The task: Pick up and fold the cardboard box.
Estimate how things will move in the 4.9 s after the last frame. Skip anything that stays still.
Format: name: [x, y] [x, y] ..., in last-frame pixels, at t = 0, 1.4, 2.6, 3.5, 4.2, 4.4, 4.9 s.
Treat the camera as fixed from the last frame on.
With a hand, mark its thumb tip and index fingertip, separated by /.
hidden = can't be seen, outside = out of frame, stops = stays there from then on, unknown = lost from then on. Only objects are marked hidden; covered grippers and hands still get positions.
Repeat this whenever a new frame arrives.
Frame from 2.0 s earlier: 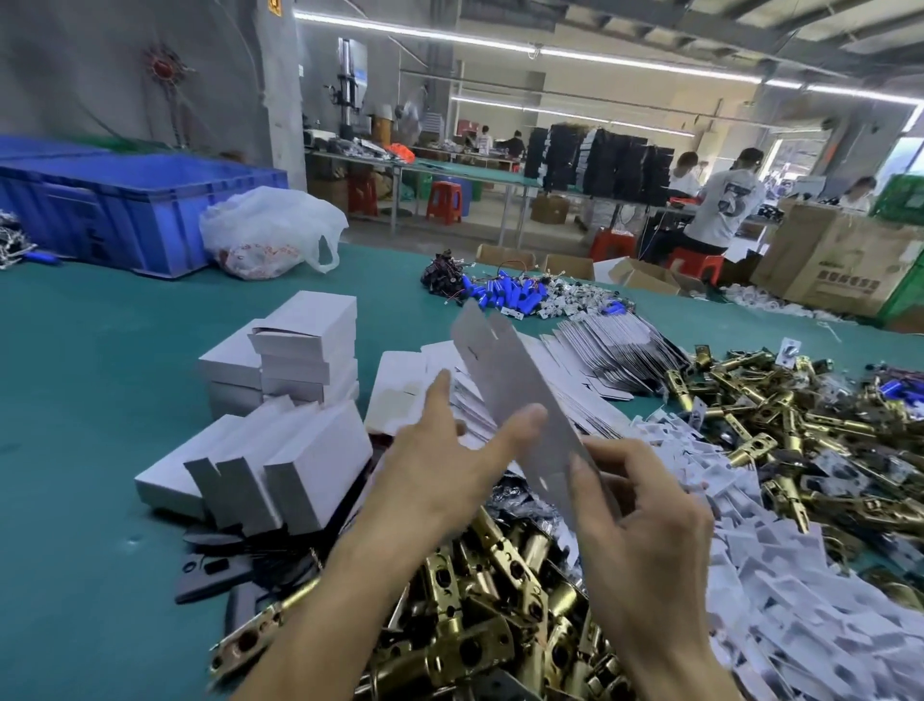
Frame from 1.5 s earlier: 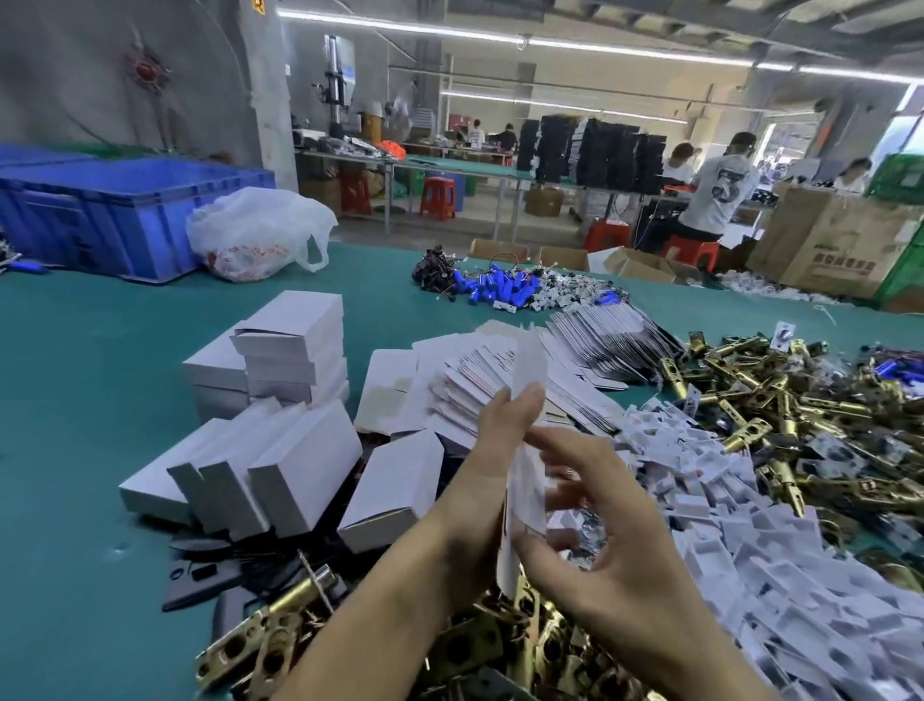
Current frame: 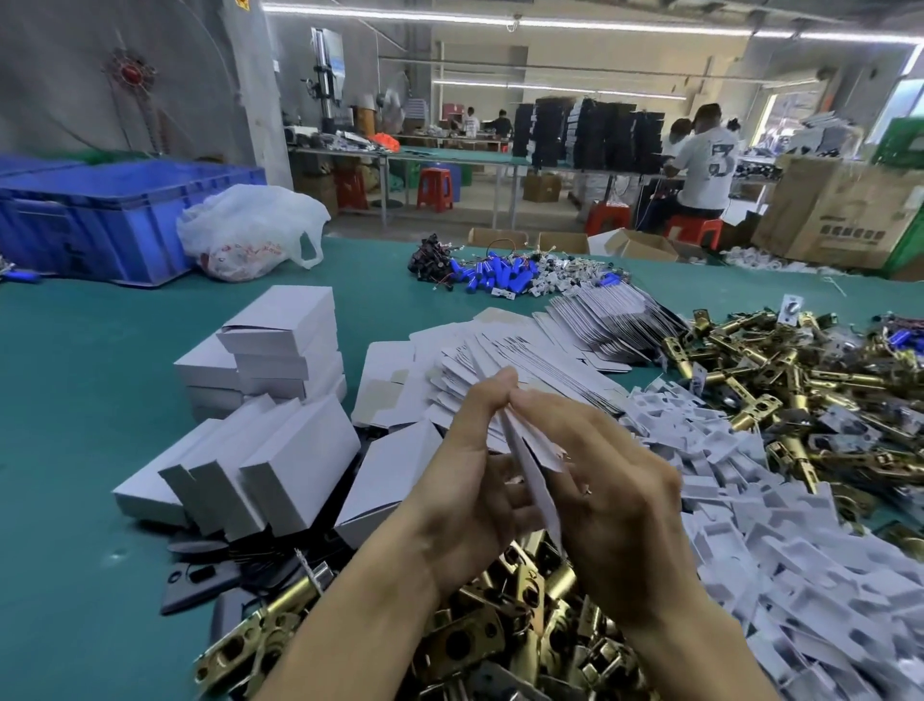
white cardboard box: [528, 455] [544, 472] [563, 478] [567, 485] [567, 489] [569, 491] [561, 495]
left hand: [519, 371]/[562, 432] [591, 448]/[552, 388] [573, 415]/[548, 372] [574, 426]/[561, 369] [562, 414]/[564, 359] [552, 414]/[567, 367] [545, 410]/[553, 400]
right hand: [541, 444]/[519, 387] [586, 418]/[548, 393] [621, 426]/[602, 411] [617, 420]/[603, 387] [609, 422]/[605, 402] [609, 427]/[606, 410] [610, 447]/[590, 413]

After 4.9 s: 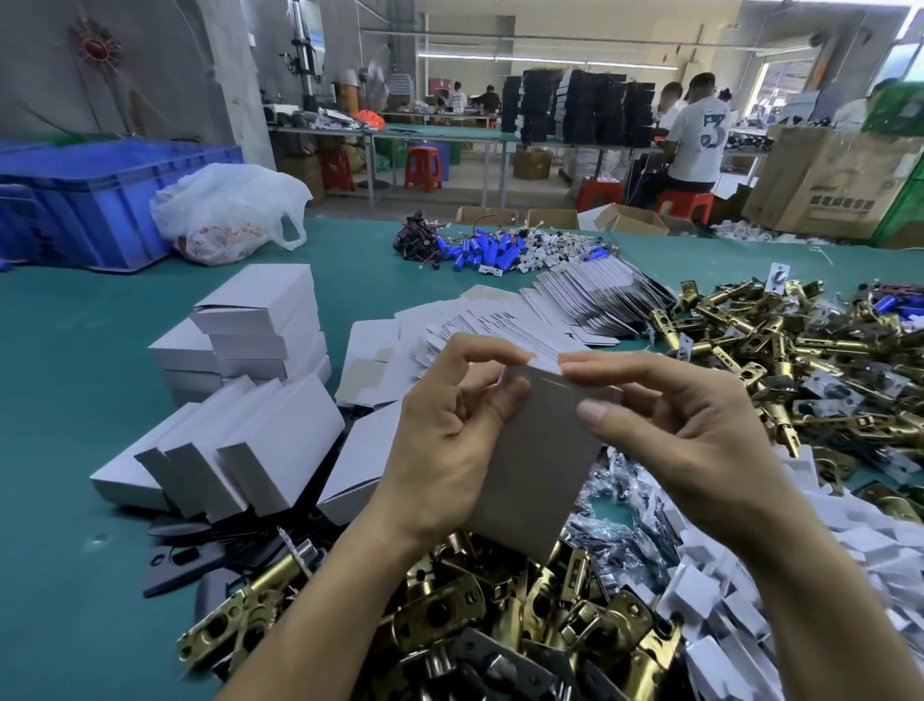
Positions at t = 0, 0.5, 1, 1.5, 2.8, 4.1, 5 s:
white cardboard box: [539, 463] [522, 437] [474, 382] [541, 406] [477, 345] [510, 373] [549, 389]
brass door latch lock: hidden hidden hidden hidden hidden [649, 479] [611, 347]
left hand: [523, 379]/[530, 368] [548, 372]/[542, 318] [442, 310]/[399, 297] [539, 419]/[506, 352] [535, 403]/[459, 298] [532, 431]/[489, 336] [582, 444]/[522, 341]
right hand: [587, 413]/[566, 379] [571, 391]/[567, 328] [507, 429]/[496, 372] [578, 436]/[550, 369] [548, 487]/[538, 464] [667, 453]/[631, 409] [657, 304]/[696, 268]

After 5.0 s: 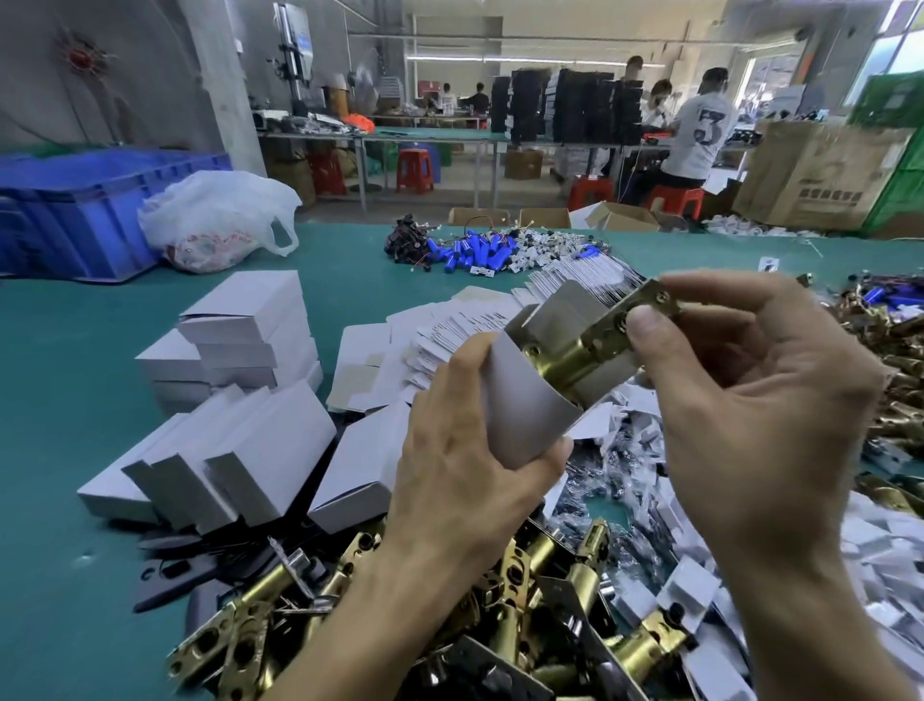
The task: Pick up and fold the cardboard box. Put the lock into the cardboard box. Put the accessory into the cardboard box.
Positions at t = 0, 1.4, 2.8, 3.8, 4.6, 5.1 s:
white cardboard box: [537, 390] [478, 374] [496, 387] [499, 385] [500, 408] [492, 383]
white plastic accessory: hidden [680, 490] hidden [500, 320] [478, 323] hidden
left hand: [571, 444]/[508, 342] [556, 429]/[471, 346] [539, 436]/[456, 360] [532, 453]/[504, 371] [556, 469]/[538, 398] [535, 473]/[514, 394]
right hand: [639, 302]/[675, 265] [660, 499]/[658, 485] [549, 332]/[548, 305] [492, 299]/[464, 306] [478, 297]/[454, 293] [503, 280]/[483, 269]

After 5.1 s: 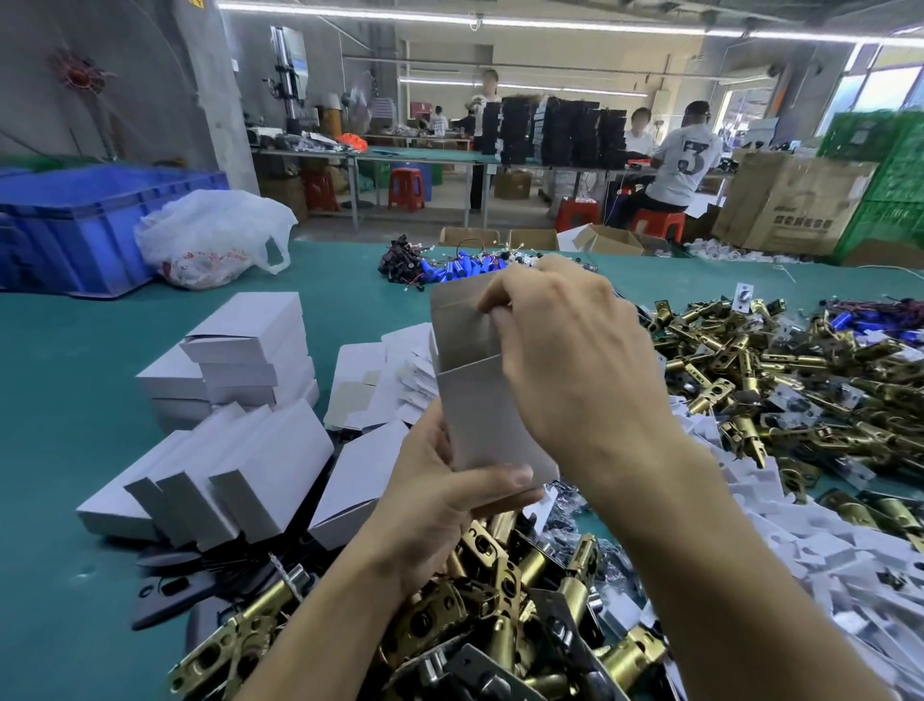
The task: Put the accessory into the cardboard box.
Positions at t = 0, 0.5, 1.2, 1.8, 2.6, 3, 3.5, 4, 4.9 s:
white cardboard box: [488, 405] [498, 421] [500, 415] [562, 412] [573, 403] [566, 408] [566, 413] [555, 417] [555, 423]
closed white cardboard box: [358, 483] [358, 483] [358, 483] [358, 483] [363, 456] [274, 432] [268, 452] [260, 466] [260, 466]
left hand: [528, 489]/[508, 414] [540, 485]/[537, 454] [525, 478]/[511, 445] [502, 462]/[496, 421] [377, 485]/[358, 413] [282, 477]/[302, 401] [322, 457]/[341, 424] [318, 473]/[327, 487] [394, 481]/[382, 492]
right hand: [500, 311]/[482, 301] [497, 310]/[488, 311] [517, 358]/[509, 326] [527, 466]/[552, 409] [554, 453]/[567, 398] [551, 454]/[563, 403] [551, 461]/[559, 406] [542, 467]/[549, 408] [541, 468]/[552, 414]

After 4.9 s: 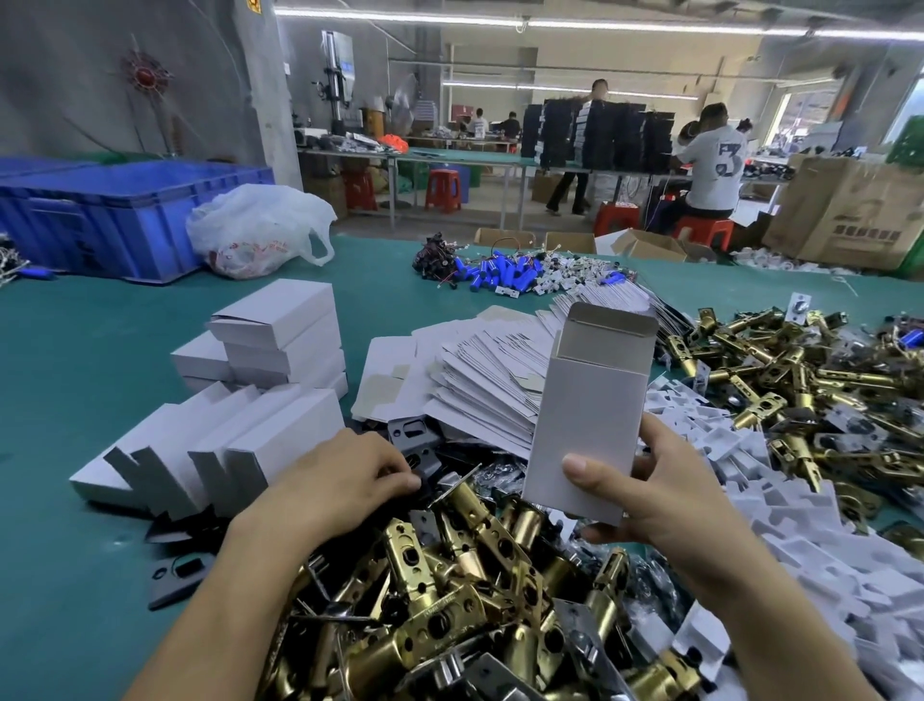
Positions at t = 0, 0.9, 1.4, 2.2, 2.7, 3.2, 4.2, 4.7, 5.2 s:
white cardboard box: [589, 426] [559, 451] [537, 459] [526, 457] [546, 419] [499, 393] [576, 473] [581, 472] [573, 473]
black strike plate: hidden [435, 417] [533, 405] hidden hidden hidden hidden hidden hidden
small clear bag of screws: hidden hidden hidden hidden hidden [589, 535] [629, 372] [603, 410] hidden
left hand: [418, 476]/[405, 486] [425, 399]/[450, 406] [537, 375]/[532, 357] [507, 380]/[500, 407] [572, 431]/[554, 397] [546, 452]/[505, 389] [584, 542]/[580, 475] [596, 537]/[586, 461] [587, 536]/[576, 468]
right hand: [572, 472]/[586, 417] [545, 499]/[558, 438] [533, 515]/[543, 448] [525, 507]/[540, 449] [586, 428]/[553, 399] [579, 543]/[597, 543] [643, 373]/[692, 344] [630, 405]/[606, 400] [577, 431]/[582, 472]

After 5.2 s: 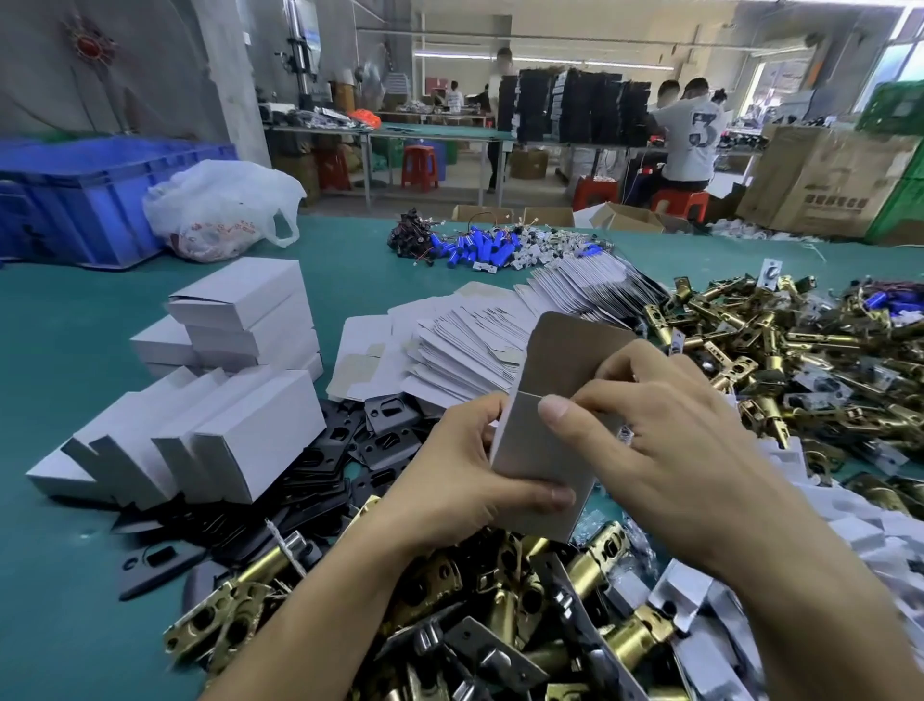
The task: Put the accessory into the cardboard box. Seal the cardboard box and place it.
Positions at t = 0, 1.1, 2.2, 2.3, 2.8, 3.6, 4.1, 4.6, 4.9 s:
white cardboard box: [549, 441] [539, 416] [560, 454] [560, 456] [554, 456] [559, 427] [443, 357] [218, 389] [196, 397]
left hand: [564, 501]/[552, 435] [545, 423]/[520, 336] [567, 451]/[545, 352] [570, 454]/[546, 354] [559, 440]/[541, 327] [557, 423]/[529, 325] [478, 410]/[429, 300] [256, 390]/[280, 344] [328, 376]/[330, 347]
right hand: [548, 395]/[557, 438] [588, 385]/[570, 337] [586, 374]/[595, 365] [586, 380]/[595, 375] [582, 407]/[575, 386] [583, 383]/[576, 339] [536, 381]/[558, 313] [555, 390]/[551, 361] [540, 432]/[528, 432]

